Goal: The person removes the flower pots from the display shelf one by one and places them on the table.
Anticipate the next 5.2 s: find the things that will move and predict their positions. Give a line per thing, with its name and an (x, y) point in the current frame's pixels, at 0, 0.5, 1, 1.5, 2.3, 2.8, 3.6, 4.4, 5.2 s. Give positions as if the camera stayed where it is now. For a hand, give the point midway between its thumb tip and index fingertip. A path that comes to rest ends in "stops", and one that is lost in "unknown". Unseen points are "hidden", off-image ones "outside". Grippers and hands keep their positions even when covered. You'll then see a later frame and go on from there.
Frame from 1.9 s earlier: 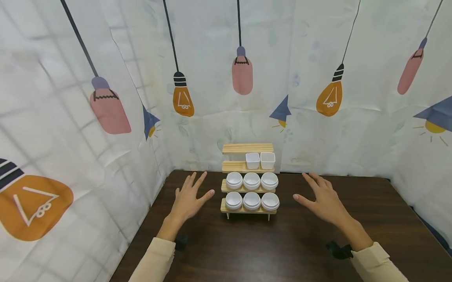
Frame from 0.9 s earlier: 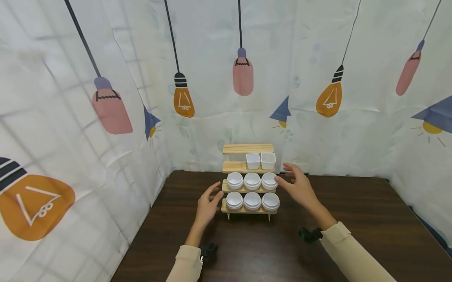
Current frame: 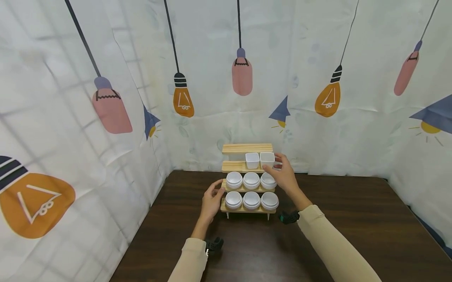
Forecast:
white square flower pot: (267, 160) (267, 159) (267, 159) (268, 160) (269, 160) (271, 161) (273, 162) (281, 163) (289, 171)
right hand: (263, 160) (262, 157) (260, 157) (261, 157) (263, 158) (264, 159) (267, 160) (275, 161) (284, 169)

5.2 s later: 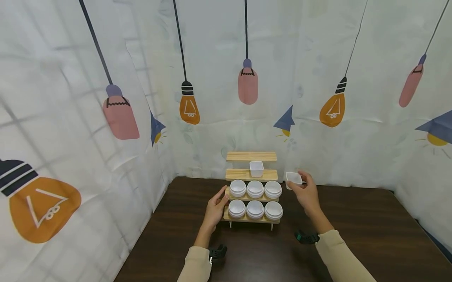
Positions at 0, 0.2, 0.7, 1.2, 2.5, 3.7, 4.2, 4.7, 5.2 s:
white square flower pot: (293, 179) (296, 182) (300, 186) (300, 190) stops
right hand: (288, 177) (291, 180) (294, 184) (295, 189) stops

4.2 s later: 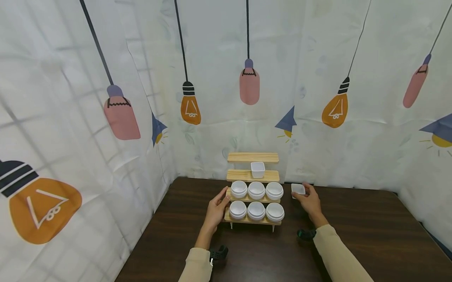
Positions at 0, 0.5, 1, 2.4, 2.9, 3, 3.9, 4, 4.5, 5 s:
right hand: (294, 190) (294, 190) (295, 190) (301, 198) (299, 190) (297, 187) (268, 173) (266, 172) (258, 167) (254, 166)

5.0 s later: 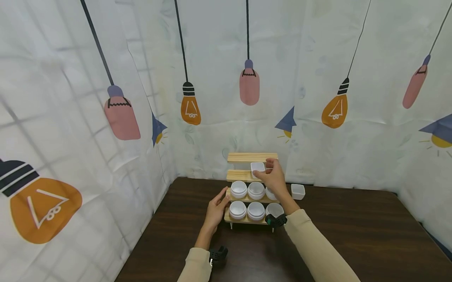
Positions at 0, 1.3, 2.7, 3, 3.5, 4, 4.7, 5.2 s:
white square flower pot: (258, 169) (257, 169) (258, 169) (258, 169) (261, 169) (266, 170) (274, 172) (279, 177)
right hand: (254, 166) (251, 168) (252, 168) (251, 168) (254, 168) (260, 169) (267, 172) (273, 176)

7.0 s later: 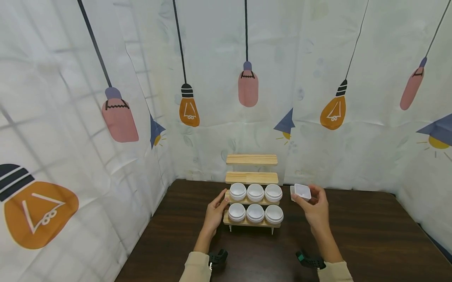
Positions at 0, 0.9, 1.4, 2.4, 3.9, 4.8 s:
white square flower pot: (302, 193) (316, 201) (318, 202) (316, 199) (313, 195) (312, 194)
right hand: (297, 191) (311, 200) (314, 202) (311, 198) (309, 195) (308, 195)

